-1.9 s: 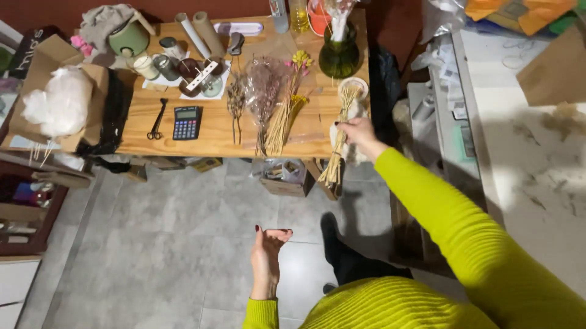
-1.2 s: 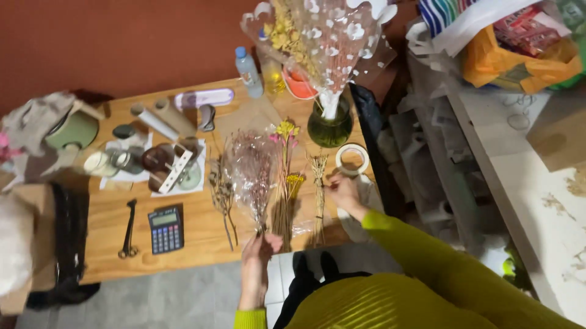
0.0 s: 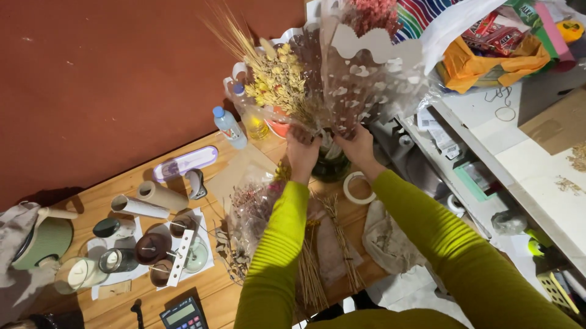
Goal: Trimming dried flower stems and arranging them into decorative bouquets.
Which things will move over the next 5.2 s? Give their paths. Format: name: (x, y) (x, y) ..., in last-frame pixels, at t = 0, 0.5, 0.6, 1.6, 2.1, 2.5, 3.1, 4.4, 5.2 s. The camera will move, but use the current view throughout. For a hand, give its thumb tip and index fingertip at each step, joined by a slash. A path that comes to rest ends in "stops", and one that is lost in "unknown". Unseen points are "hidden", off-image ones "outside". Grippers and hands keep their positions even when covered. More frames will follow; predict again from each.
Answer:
yellow dried bouquet in cellophane: (284, 87) (282, 88) (281, 89) (263, 102) (174, 82) (90, 149) (28, 287) (260, 67) (281, 65)
pink dried bouquet in cellophane: (362, 73) (371, 73) (372, 74) (400, 64) (401, 62) (318, 87) (282, 109) hidden hidden
left hand: (317, 137)/(298, 123) (322, 130)/(300, 123) (322, 134)/(301, 124) (305, 130)/(290, 123) (251, 100)/(234, 97) (174, 183)/(134, 168) (128, 312)/(84, 307) (286, 106)/(270, 114) (298, 96)/(285, 91)
right hand: (334, 136)/(344, 132) (338, 139)/(348, 128) (339, 140)/(349, 131) (355, 127)/(359, 109) (359, 97)/(360, 78) (311, 122)/(321, 118) (291, 134)/(302, 122) (351, 138)/(346, 126) (320, 159)/(328, 142)

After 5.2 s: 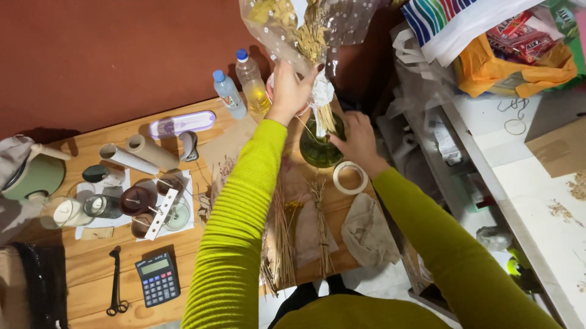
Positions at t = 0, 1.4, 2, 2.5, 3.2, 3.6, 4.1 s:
yellow dried bouquet in cellophane: (307, 37) (313, 73) (313, 73) (313, 73) (313, 73) (313, 73) (235, 73)
left hand: (319, 68)/(307, 60) (245, 149)/(239, 134) (241, 251)/(234, 250) (222, 252)/(222, 251) (255, 244)/(245, 244) (256, 198)/(238, 188) (281, 116)/(269, 114)
right hand: (331, 138)/(341, 122) (330, 135)/(334, 128) (285, 238)/(281, 231) (318, 222)/(322, 212) (307, 211)/(309, 206) (307, 106)/(316, 90) (299, 108)/(299, 97)

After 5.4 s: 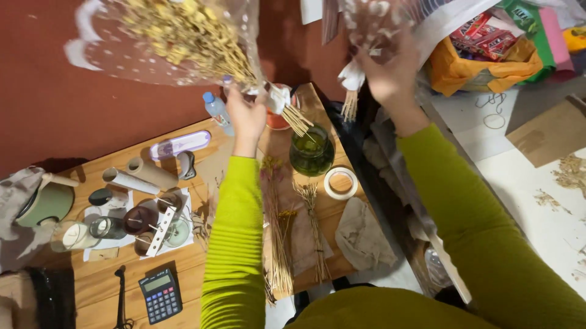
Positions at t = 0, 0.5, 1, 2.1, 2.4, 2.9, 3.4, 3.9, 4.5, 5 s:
yellow dried bouquet in cellophane: (201, 46) (278, 69) (258, 84) (317, 148) stops
pink dried bouquet in cellophane: (375, 27) (411, 37) (362, 40) (422, 176) (523, 232) outside outside outside outside outside
left hand: (264, 89)/(250, 78) (305, 122)/(286, 107) (302, 144)/(284, 127) (381, 255)/(368, 224) (450, 294)/(446, 271) (579, 326)/outside outside outside outside outside
right hand: (359, 48)/(378, 19) (399, 89)/(420, 66) (368, 135)/(389, 127) (436, 290)/(469, 265) (551, 307)/(548, 307) (582, 287)/(569, 293) outside outside outside outside

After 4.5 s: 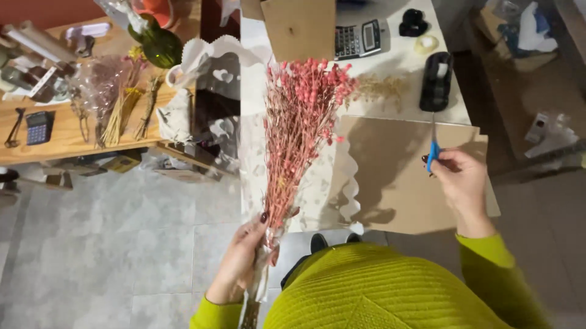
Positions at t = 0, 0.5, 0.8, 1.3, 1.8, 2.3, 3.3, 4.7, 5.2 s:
pink dried bouquet in cellophane: (295, 142) (335, 145) (337, 138) (337, 139) (333, 143) (337, 142) (344, 147) (348, 149) (345, 144)
blue-handled scissors: (433, 151) (400, 184) (351, 180) (345, 183) (331, 196) (334, 194) (336, 186) (376, 178) (343, 177)
left hand: (264, 219)/(282, 219) (295, 215)/(304, 209) (286, 183)/(314, 191) (293, 170)/(261, 157) (313, 177)/(315, 162) (309, 164)/(308, 156) (301, 161)/(301, 156) (313, 163)/(315, 153) (305, 168)/(312, 152)
right hand: (432, 162)/(434, 156) (390, 187)/(390, 177) (346, 186)/(349, 172) (344, 190)/(347, 177) (337, 198)/(345, 190) (342, 200)/(350, 187) (342, 198)/(343, 162) (375, 186)/(373, 183) (336, 185)/(325, 172)

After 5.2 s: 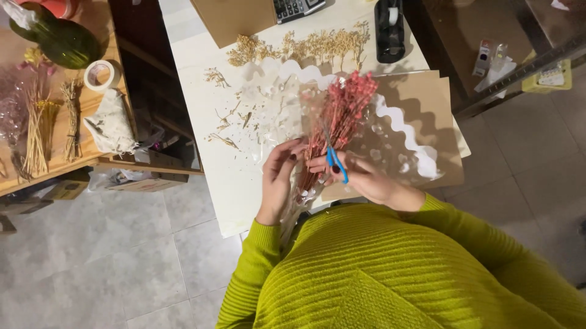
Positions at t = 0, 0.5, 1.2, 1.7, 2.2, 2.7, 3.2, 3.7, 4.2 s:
pink dried bouquet in cellophane: (335, 128) (338, 126) (338, 129) (339, 128) (340, 127) (346, 127) (349, 131) (349, 131) (339, 123)
blue-handled scissors: (333, 158) (337, 156) (344, 154) (348, 194) (426, 190) (325, 184) (362, 192) (407, 180) (375, 144)
small pink flower sprig: hidden hidden (292, 144) (295, 143) (299, 141) (310, 143) (227, 100) (218, 75) (220, 73)
left hand: (293, 160)/(297, 141) (305, 175)/(306, 169) (291, 170)/(294, 162) (294, 180)/(303, 163) (296, 185)/(302, 163) (306, 189)/(312, 163) (241, 144)/(237, 121) (235, 95)/(231, 85) (323, 151)/(311, 142)
right hand: (332, 174)/(316, 162) (341, 171)/(324, 162) (341, 170)/(335, 166) (360, 207)/(372, 195) (424, 205)/(405, 177) (336, 198)/(357, 189) (379, 210)/(384, 200) (409, 198)/(414, 195) (372, 150)/(349, 147)

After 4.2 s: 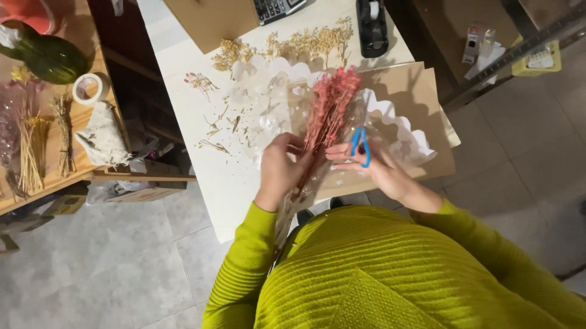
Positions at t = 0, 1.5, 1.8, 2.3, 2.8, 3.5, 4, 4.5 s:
blue-handled scissors: (360, 142) (349, 144) (348, 144) (351, 144) (350, 145) (343, 176) (337, 177) (349, 180)
small pink flower sprig: hidden hidden hidden hidden (259, 131) (299, 105) hidden hidden
left hand: (311, 152)/(300, 144) (307, 157)/(305, 140) (311, 156)/(308, 148) (305, 152)/(294, 141) (280, 144)/(296, 143) (291, 174)/(309, 144) (287, 175)/(313, 148) (287, 174)/(314, 147)
right hand: (357, 148)/(336, 146) (352, 156)/(337, 144) (350, 156)/(334, 147) (354, 152)/(332, 145) (353, 152)/(334, 143) (355, 190)/(364, 181) (349, 189)/(362, 174) (357, 193)/(372, 180)

